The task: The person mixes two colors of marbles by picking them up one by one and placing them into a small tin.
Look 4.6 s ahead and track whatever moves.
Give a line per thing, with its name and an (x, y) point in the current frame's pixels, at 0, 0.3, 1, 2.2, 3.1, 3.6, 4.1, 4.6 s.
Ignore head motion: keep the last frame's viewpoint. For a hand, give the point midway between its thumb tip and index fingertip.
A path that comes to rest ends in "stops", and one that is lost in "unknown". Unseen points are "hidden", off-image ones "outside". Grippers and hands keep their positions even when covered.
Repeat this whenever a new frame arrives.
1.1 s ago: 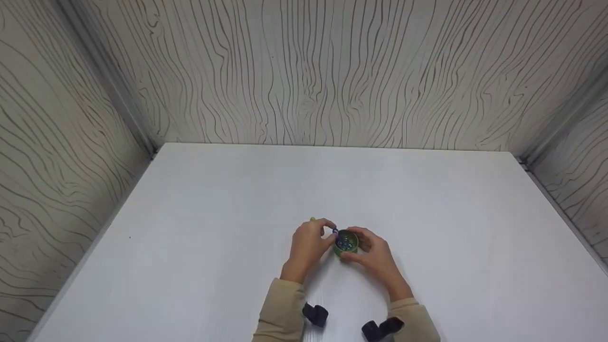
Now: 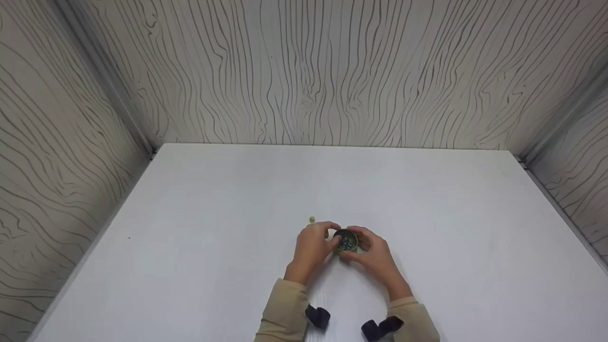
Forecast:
left hand: (347, 242) (344, 240) (328, 230) (319, 227) (319, 228) (319, 229) (319, 232) (324, 232)

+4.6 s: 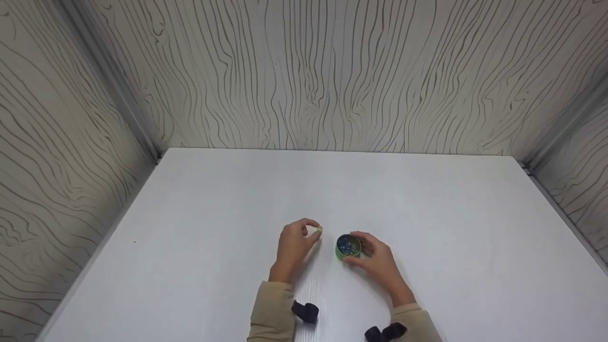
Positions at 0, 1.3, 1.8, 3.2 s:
yellow-green marble: (319, 229) (330, 231) (335, 234) (343, 245)
left hand: (327, 238) (338, 240) (342, 243) (350, 254)

